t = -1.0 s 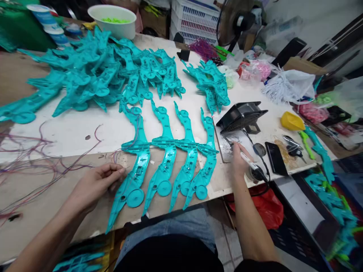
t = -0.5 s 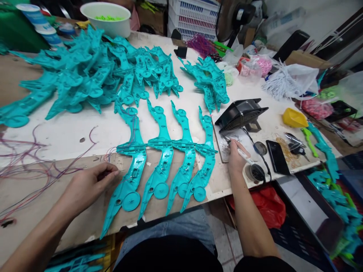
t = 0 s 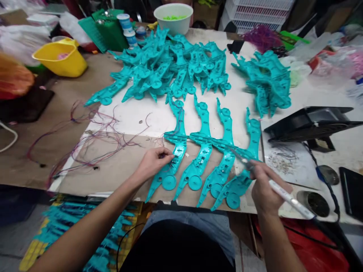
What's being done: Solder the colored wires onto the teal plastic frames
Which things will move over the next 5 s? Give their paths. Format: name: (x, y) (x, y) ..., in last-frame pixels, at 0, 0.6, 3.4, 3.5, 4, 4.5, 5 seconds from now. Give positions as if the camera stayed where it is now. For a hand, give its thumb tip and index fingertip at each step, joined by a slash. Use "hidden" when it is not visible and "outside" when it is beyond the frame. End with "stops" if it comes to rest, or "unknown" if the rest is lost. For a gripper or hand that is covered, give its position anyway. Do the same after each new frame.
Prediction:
white soldering iron: (278, 189) (215, 188) hidden hidden (229, 164) (231, 168) (288, 182)
red and blue wire harness: (169, 140) (167, 139) (150, 143) stops
red and blue wire harness: hidden hidden (79, 141) (79, 141) (74, 123) (4, 52) (88, 29)
left hand: (174, 155)/(173, 157) (173, 154)/(173, 157) (54, 136)/(53, 139) (59, 136)/(56, 141) (61, 116)/(60, 118) outside unknown
right hand: (257, 165)/(252, 159) (194, 170)/(188, 165) unknown

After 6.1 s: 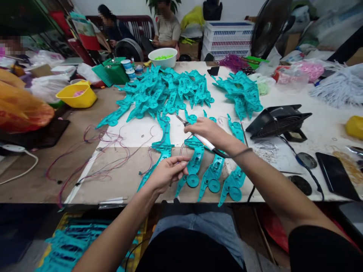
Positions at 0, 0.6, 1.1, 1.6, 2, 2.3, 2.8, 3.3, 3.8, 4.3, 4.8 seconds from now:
white soldering iron: (202, 139) (204, 154) (207, 157) (203, 165) (203, 167) (214, 164) (237, 186) (233, 186) stops
red and blue wire harness: (184, 146) (186, 149) (185, 150) (186, 150) (187, 149) (186, 146) (190, 141) stops
left hand: (189, 161)/(191, 159) (185, 154)/(186, 152) (186, 153)/(184, 149) (187, 154)/(185, 147) (189, 158)/(190, 161) (191, 156)/(189, 159) (195, 158)/(194, 160) stops
right hand: (193, 131)/(186, 134) (191, 151)/(191, 144) (192, 154)/(192, 146) (193, 155)/(192, 148) (193, 156)/(189, 150) (200, 153)/(198, 146) (216, 169)/(212, 167) stops

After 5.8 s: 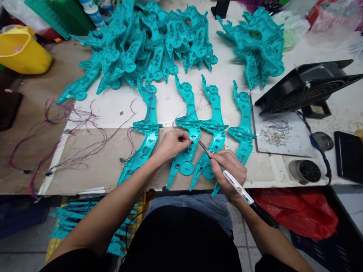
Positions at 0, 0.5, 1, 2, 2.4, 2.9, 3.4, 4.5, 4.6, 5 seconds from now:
white soldering iron: (235, 184) (234, 183) (231, 186) (241, 178) (239, 192) (231, 195) (230, 198) (244, 191) (247, 184) (247, 178)
left hand: (190, 140)/(188, 144) (190, 141)/(189, 145) (190, 141)/(189, 145) (193, 140)/(191, 142) (188, 146)/(186, 148) stops
right hand: (212, 159)/(208, 154) (212, 160)/(207, 156) (209, 163)/(204, 159) (218, 155)/(214, 147) (213, 167)/(208, 159) (207, 170)/(201, 163) (208, 171)/(202, 166) (220, 167)/(220, 155) (225, 162)/(225, 149) (231, 159)/(232, 147)

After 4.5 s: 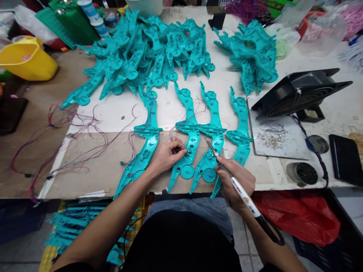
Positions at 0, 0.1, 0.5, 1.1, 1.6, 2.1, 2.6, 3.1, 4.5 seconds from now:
white soldering iron: (241, 192) (244, 186) (245, 180) (261, 191) (305, 213) (305, 202) (213, 179) (279, 193) (228, 197)
round dark flux tin: (303, 174) (303, 174) (303, 174) (303, 174) (303, 174) (294, 176) (203, 159) (268, 169) (293, 171)
teal plastic frame: (242, 139) (242, 139) (244, 141) (248, 144) (244, 144) stops
left hand: (186, 150)/(184, 153) (186, 150)/(184, 153) (187, 151)/(185, 153) (185, 151)/(185, 152) (181, 152)/(177, 151) (188, 152)/(184, 152) (190, 154)/(191, 155) (185, 151)/(183, 152) (185, 151)/(183, 152)
right hand: (218, 169)/(217, 157) (223, 164)/(223, 152) (228, 162)/(230, 149) (242, 166)/(241, 155) (298, 183)/(297, 174) (276, 177)/(317, 171) (204, 167)/(207, 151) (254, 173)/(284, 162) (206, 173)/(200, 170)

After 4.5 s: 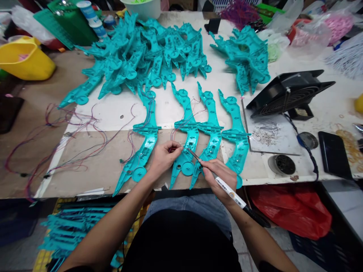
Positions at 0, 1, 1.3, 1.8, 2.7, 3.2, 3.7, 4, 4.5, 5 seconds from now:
white soldering iron: (226, 188) (250, 170) (245, 164) (203, 113) (231, 134) (221, 141) (194, 140) (192, 141) (201, 144) (197, 87)
teal plastic frame: (189, 128) (189, 128) (189, 128) (189, 128) (187, 123) (140, 123) (143, 128) stops
teal plastic frame: (213, 130) (213, 130) (213, 130) (213, 130) (213, 130) (212, 124) (187, 122) (185, 125) (183, 131) (189, 135)
red and blue wire harness: (181, 126) (184, 123) (190, 126) (192, 126) (183, 117) (130, 125) (140, 134) stops
red and blue wire harness: (91, 151) (91, 151) (91, 151) (91, 151) (91, 151) (91, 151) (86, 141) (39, 113) outside hidden
left hand: (184, 147)/(182, 149) (180, 142)/(170, 128) (186, 135)/(179, 129) (189, 138)/(189, 139) (189, 151)/(182, 128) (144, 148)/(135, 128) (68, 151)/(67, 145) outside/(11, 83) unknown
right hand: (204, 168)/(199, 164) (231, 151)/(230, 142) (230, 148)/(229, 139) (204, 115)/(196, 105) (219, 127)/(220, 116) (207, 137)/(207, 124) (180, 138)/(182, 126) (178, 138)/(180, 127) (181, 136)/(184, 123) unknown

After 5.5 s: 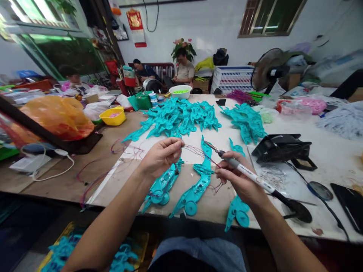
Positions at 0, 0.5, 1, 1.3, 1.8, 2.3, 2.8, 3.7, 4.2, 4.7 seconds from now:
white soldering iron: (245, 171) (242, 166) (219, 170) (213, 175) (210, 182) (239, 214) (234, 223) (233, 226) (236, 226) (299, 220)
red and blue wire harness: (199, 153) (206, 164) (199, 166) (198, 165) (198, 166) (199, 165) (200, 167) (200, 167) (200, 167) (201, 172)
left hand: (182, 142)/(183, 144) (194, 168)/(193, 168) (199, 169)/(195, 170) (198, 170)/(195, 171) (196, 178)/(194, 180) (197, 184)/(195, 186) (198, 186)/(196, 188) (198, 186)/(197, 188) (197, 187)/(196, 189) (203, 191)/(200, 194)
right hand: (220, 169)/(225, 155) (224, 162)/(221, 155) (207, 165)/(204, 157) (200, 170)/(201, 162) (197, 176)/(196, 168) (219, 197)/(215, 192) (214, 204)/(210, 199) (214, 206)/(209, 201) (216, 206)/(212, 200) (274, 193)/(269, 189)

